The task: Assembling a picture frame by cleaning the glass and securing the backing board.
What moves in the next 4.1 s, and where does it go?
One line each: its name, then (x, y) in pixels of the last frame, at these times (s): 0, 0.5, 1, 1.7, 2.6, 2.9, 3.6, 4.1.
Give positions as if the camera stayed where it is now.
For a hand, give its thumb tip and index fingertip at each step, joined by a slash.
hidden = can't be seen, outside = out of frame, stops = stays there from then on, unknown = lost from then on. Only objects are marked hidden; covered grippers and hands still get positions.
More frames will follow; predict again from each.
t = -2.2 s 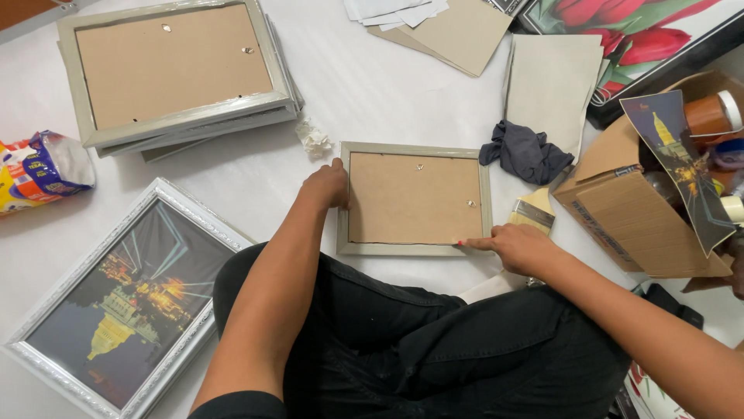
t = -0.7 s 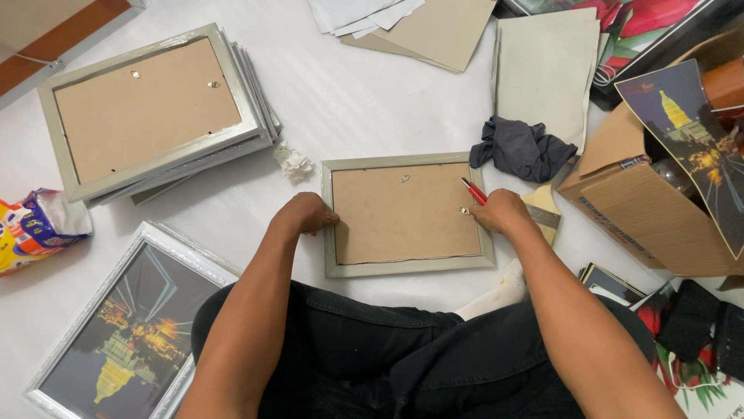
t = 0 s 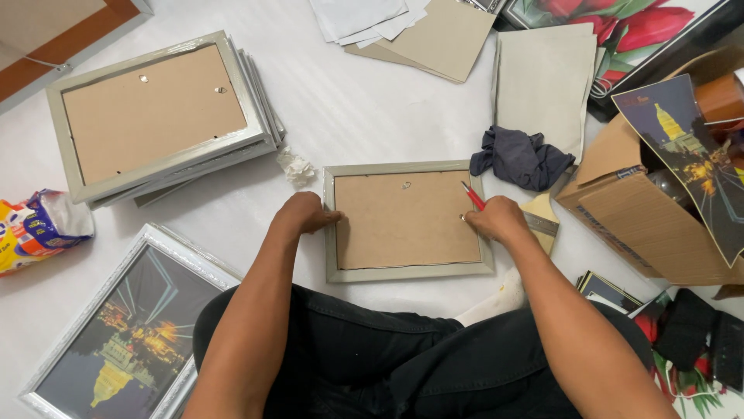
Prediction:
red utility knife: (474, 197) (467, 196) (474, 192) (498, 190) (506, 153) (477, 147) (441, 171) (407, 134)
brown backing board: (407, 219) (408, 218) (408, 215) (411, 209) (395, 137) (391, 117) stops
left hand: (338, 216)/(314, 227) (335, 213)/(321, 211) (334, 214)/(320, 213) (332, 201)/(309, 210) (332, 140)/(334, 133) (331, 122)/(331, 119) (420, 177)/(421, 163) (391, 152)/(385, 119)
right hand: (473, 219)/(485, 219) (471, 218)/(479, 216) (472, 214)/(479, 213) (481, 200)/(482, 191) (494, 150)/(507, 136) (469, 168)/(479, 155) (447, 191)/(462, 150) (464, 175)/(469, 157)

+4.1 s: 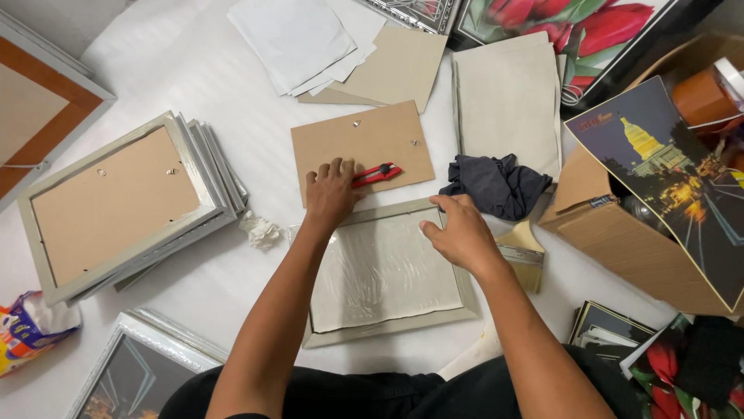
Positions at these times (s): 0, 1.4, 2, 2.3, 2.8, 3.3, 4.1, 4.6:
red utility knife: (374, 176) (350, 196) stops
clear plastic film: (384, 269) (384, 269) (383, 281) (376, 273) (359, 238) (347, 203) (349, 213) (349, 213)
pale grey paper sheet: (384, 269) (384, 269) (384, 269) (384, 269) (384, 269) (384, 269) (384, 269) (402, 278)
left hand: (361, 196)/(349, 163) (319, 313)/(288, 280) (335, 328)/(329, 309) (321, 303)/(317, 291) (303, 239)/(300, 237) (324, 254)/(298, 208) (316, 270)/(300, 239) (315, 256)/(284, 237)
right hand: (427, 226)/(434, 201) (441, 278)/(464, 257) (430, 305)/(441, 292) (426, 285)/(432, 289) (400, 233)/(399, 232) (395, 253)/(399, 200) (405, 298)/(397, 247) (423, 270)/(408, 254)

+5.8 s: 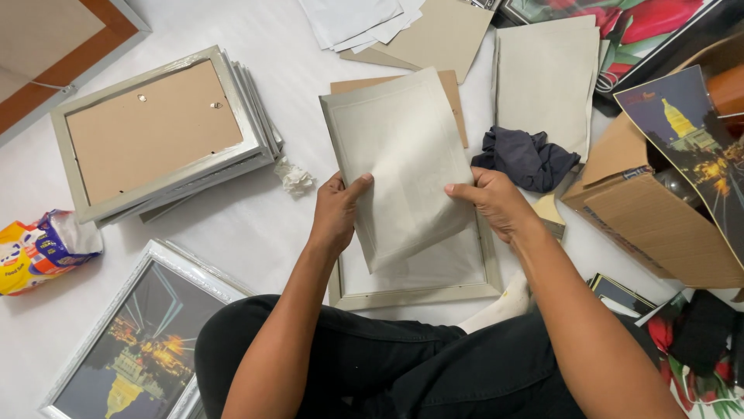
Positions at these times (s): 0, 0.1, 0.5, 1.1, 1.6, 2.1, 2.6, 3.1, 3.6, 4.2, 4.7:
pale grey paper sheet: (399, 166) (394, 167) (385, 156) (379, 134) (534, 70) (551, 81) (537, 109) stops
paintbrush with orange-tipped handle: (548, 212) (548, 212) (548, 212) (548, 212) (548, 212) (548, 212) (548, 212) (553, 231) (416, 249) (417, 275) (378, 282)
left hand: (369, 177)/(364, 175) (363, 172)/(361, 172) (345, 164)/(347, 166) (339, 164)/(337, 155) (361, 171)/(349, 165) (378, 178)/(361, 166) (372, 179)/(342, 157) (366, 183)/(336, 150) (317, 184)/(309, 164) (340, 184)/(320, 160) (344, 185)/(321, 159)
right hand: (446, 191)/(448, 181) (449, 191)/(450, 187) (450, 185)/(453, 184) (440, 194)/(442, 186) (535, 138)/(538, 145) (580, 139)/(576, 148) (559, 132)/(557, 132) (529, 223)/(564, 224) (423, 252)/(423, 231) (430, 283)/(424, 269) (387, 291)/(378, 273)

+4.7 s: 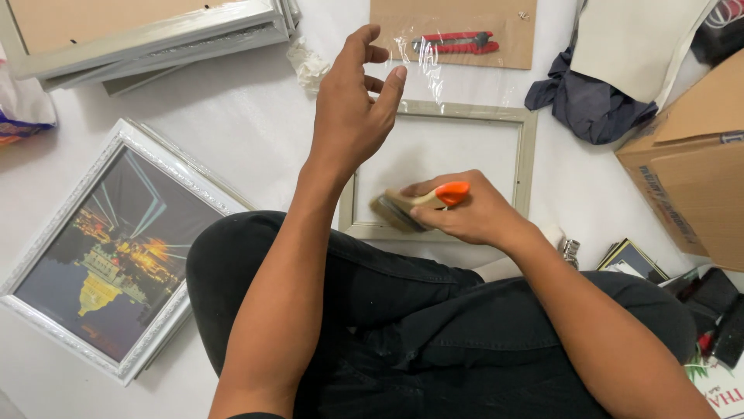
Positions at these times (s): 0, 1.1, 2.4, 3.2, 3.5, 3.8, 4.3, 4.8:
paintbrush with orange-tipped handle: (410, 206) (481, 142) (478, 176) (411, 187) (504, 176) (451, 163) (517, 152) (506, 160)
left hand: (400, 73)/(374, 27) (396, 79)/(363, 37) (404, 98)/(377, 57) (406, 110)/(381, 71) (402, 110)/(378, 71) (406, 107)/(376, 56) (398, 105)/(349, 25) (400, 116)/(363, 48)
right hand: (419, 217)/(407, 196) (490, 139)/(493, 126) (492, 159)/(487, 164) (426, 198)/(417, 177) (513, 174)/(509, 168) (460, 173)/(457, 154) (519, 148)/(525, 147) (515, 160)/(511, 150)

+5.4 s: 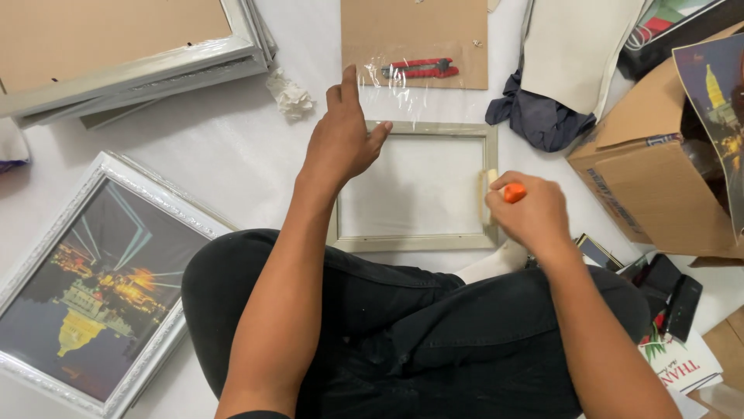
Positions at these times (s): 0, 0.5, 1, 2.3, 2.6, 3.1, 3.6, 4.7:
paintbrush with orange-tipped handle: (494, 194) (410, 212) (407, 202) (421, 183) (481, 158) (421, 175) (567, 172) (543, 173)
left hand: (383, 126)/(348, 71) (389, 121)/(352, 77) (395, 120)/(370, 85) (358, 89)/(360, 89) (361, 88)/(363, 87) (354, 97)/(318, 90) (359, 121)/(313, 102) (360, 149)/(313, 111)
right hand: (494, 201)/(493, 192) (422, 217)/(416, 201) (401, 216)/(400, 204) (434, 185)/(431, 172) (489, 166)/(491, 156) (435, 182)/(436, 169) (577, 145)/(586, 132) (511, 150)/(508, 135)

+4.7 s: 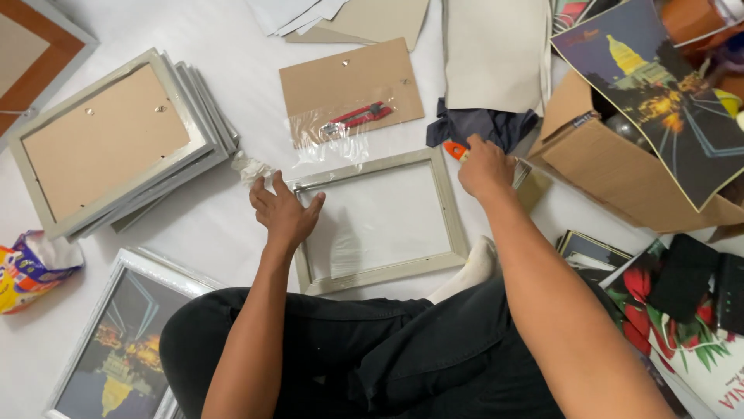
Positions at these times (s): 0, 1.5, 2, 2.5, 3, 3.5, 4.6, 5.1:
dark photo print: hidden (589, 266) (589, 266) (585, 263) (582, 265) (582, 261) (569, 250) (558, 253)
left hand: (323, 196)/(279, 175) (328, 180)/(311, 157) (487, 241)/(493, 236) (563, 251)/(567, 241) (566, 249)/(565, 244) (573, 252)/(565, 248) (549, 244)/(539, 241) (539, 242)/(522, 246)
right hand: (473, 161)/(470, 147) (405, 163)/(402, 148) (423, 135)/(422, 121) (438, 124)/(434, 113) (435, 121)/(429, 111) (435, 123)/(424, 116) (458, 116)/(452, 110) (570, 247)/(567, 245)

